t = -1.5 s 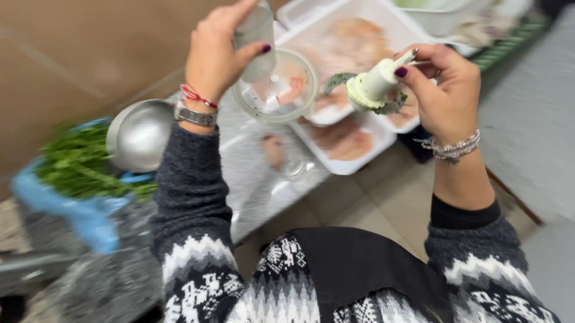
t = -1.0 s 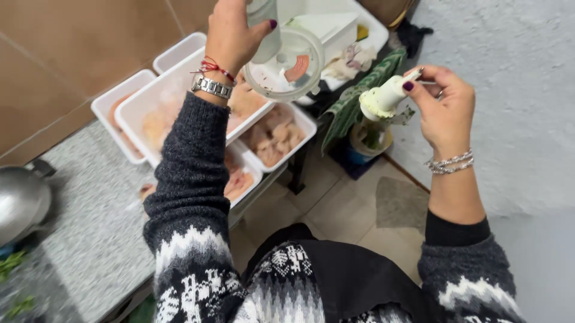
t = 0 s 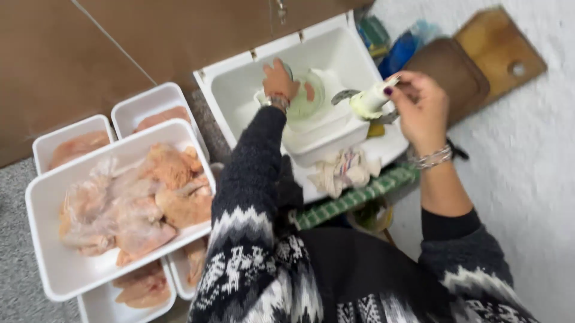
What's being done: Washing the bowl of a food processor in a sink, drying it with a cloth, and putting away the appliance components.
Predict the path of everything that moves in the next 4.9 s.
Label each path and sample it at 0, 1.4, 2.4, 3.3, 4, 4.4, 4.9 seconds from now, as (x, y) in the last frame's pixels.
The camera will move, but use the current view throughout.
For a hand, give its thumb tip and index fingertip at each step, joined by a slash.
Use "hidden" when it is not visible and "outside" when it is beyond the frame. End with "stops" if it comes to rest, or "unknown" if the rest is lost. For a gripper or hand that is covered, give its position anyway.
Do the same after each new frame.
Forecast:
white food processor blade: (370, 101) (336, 39) (339, 34) (332, 43) (325, 54) (321, 68) (320, 68)
clear food processor lid with feed tube: (304, 92) (335, 86) stops
left hand: (299, 89)/(279, 67) outside/(308, 5) (318, 54)/(316, 59) (314, 78)/(303, 74) (303, 50)/(302, 58) (319, 55)/(308, 48) (309, 52)/(301, 54)
right hand: (389, 96)/(392, 85) (348, 35)/(345, 27) (351, 33)/(348, 24) (348, 37)/(345, 29) (341, 48)/(337, 41) (338, 57)/(330, 52) (339, 57)/(331, 53)

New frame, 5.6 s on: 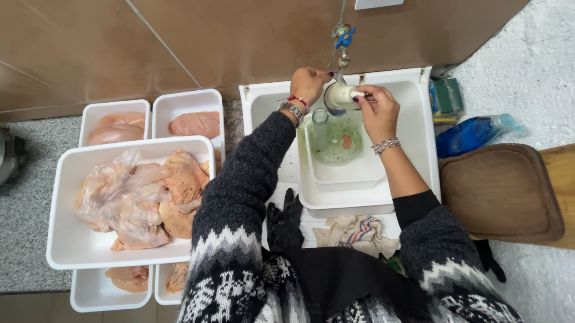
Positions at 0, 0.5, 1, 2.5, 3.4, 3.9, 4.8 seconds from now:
white food processor blade: (340, 95) (342, 97) (342, 83) (346, 77) (344, 83) (341, 76) (342, 89)
left hand: (329, 75)/(325, 79) (341, 97)/(343, 90) (321, 80)/(319, 66) (334, 80)/(340, 73) (335, 81)/(341, 67) (322, 69)/(328, 59) (321, 71)/(323, 65)
right hand: (357, 98)/(357, 93) (341, 104)/(342, 98) (349, 101)/(353, 84) (368, 75)/(364, 65) (348, 91)/(356, 80) (351, 84)/(357, 70) (355, 96)/(349, 86)

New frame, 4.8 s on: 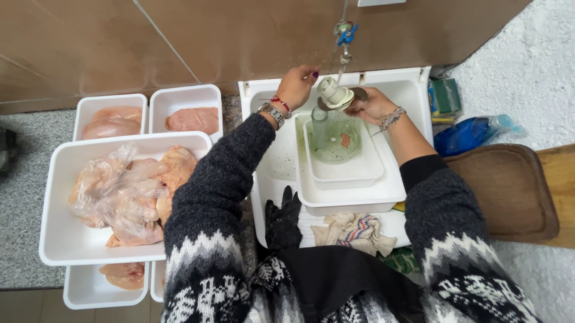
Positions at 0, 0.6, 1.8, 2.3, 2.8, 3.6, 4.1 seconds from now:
white food processor blade: (335, 93) (322, 91) (356, 104) (352, 119) (353, 118) (313, 153) (282, 163)
blue tap handle: (346, 35) (346, 35) (346, 35) (343, 36) hidden hidden (376, 44)
left hand: (315, 76)/(317, 70) (321, 101)/(317, 72) (324, 64)/(326, 39) (337, 52)/(339, 36) unknown
right hand: (348, 101)/(342, 91) (327, 94)/(320, 91) (361, 96)/(359, 89) (365, 107)/(361, 106) (363, 109)/(362, 107) (324, 145)/(324, 141) (290, 153)/(291, 149)

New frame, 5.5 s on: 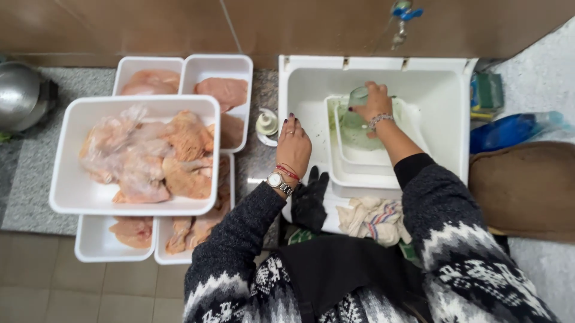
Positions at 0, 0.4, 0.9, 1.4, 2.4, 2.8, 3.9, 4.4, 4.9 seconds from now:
clear food processor lid with feed tube: (361, 124) (366, 126) (387, 102) (388, 85) (372, 100) (384, 96) (384, 94) (386, 91) (389, 89)
clear cylindrical food pusher: (358, 98) (377, 97) (406, 96) (423, 93) (405, 107) (420, 105) (418, 108) (421, 109) (423, 108)
blue tap handle: (406, 14) (406, 14) (406, 14) (406, 14) (406, 14) outside outside (397, 5) hidden
left hand: (302, 139)/(298, 128) (386, 61)/(376, 51) (412, 2)/(387, 5) outside/(388, 6) (341, 82)/(328, 87) (399, 5)/outside (403, 13)/outside outside outside
right hand: (353, 106)/(362, 84) (351, 103)/(374, 83) (404, 114)/(425, 84) (428, 113)/(444, 90) (423, 117)/(418, 106) (438, 119)/(436, 102) (433, 120)/(428, 106) (433, 123)/(426, 107) (437, 122)/(431, 104)

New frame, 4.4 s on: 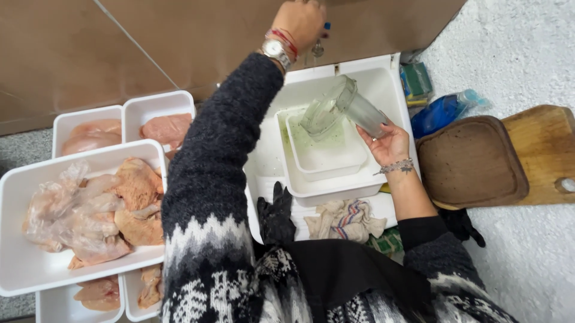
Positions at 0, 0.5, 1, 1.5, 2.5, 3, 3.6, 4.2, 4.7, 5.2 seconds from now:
clear food processor lid with feed tube: (332, 106) (335, 103) (335, 103) (335, 101) (335, 95) (329, 102) (331, 95) (329, 93) (320, 110) (316, 106)
clear cylindrical food pusher: (368, 117) (370, 115) (370, 113) (370, 113) (362, 115) (344, 134) (341, 127) (338, 120) (344, 125) (332, 119)
left hand: (320, 22)/(313, 21) (315, 13)/(311, 19) (321, 13)/(308, 25) (336, 20)/(309, 16) (310, 98)/(316, 87) (318, 84)/(318, 75) (303, 102)/(305, 86) (310, 89)/(304, 94) (305, 101)/(305, 96) (293, 75)/(298, 89)
right hand: (383, 126)/(374, 113) (385, 125)/(377, 109) (387, 126)/(382, 107) (386, 124)/(381, 105) (370, 137)/(380, 105) (339, 152)/(340, 127) (334, 142)/(338, 116) (331, 139)/(334, 114) (346, 142)/(348, 115) (354, 117)/(337, 109)

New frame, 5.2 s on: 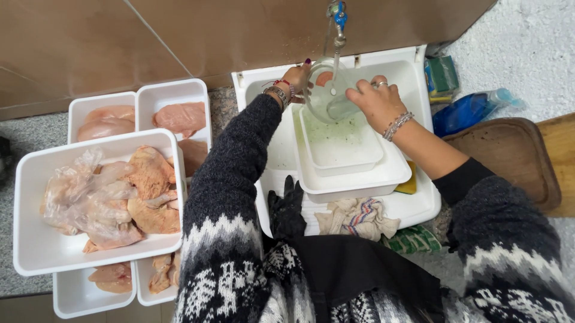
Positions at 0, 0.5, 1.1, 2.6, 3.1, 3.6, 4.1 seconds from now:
clear food processor lid with feed tube: (330, 92) (311, 84) (323, 89) (295, 100) (288, 100) (297, 92) (310, 94)
clear cylindrical food pusher: (345, 105) (337, 76) (347, 72) (384, 74) (352, 74) (372, 66) (393, 80)
left hand: (308, 59)/(312, 75) (287, 49)/(290, 66) (301, 47)/(296, 51) (304, 85)/(303, 93) (294, 82)/(290, 88) (304, 78)/(292, 76) (320, 87)/(309, 82)
right hand: (369, 103)/(351, 95) (343, 87)/(340, 58) (350, 54)/(347, 58) (408, 54)/(405, 56) (377, 47)/(373, 49) (396, 37)/(400, 33) (424, 67)/(421, 68)

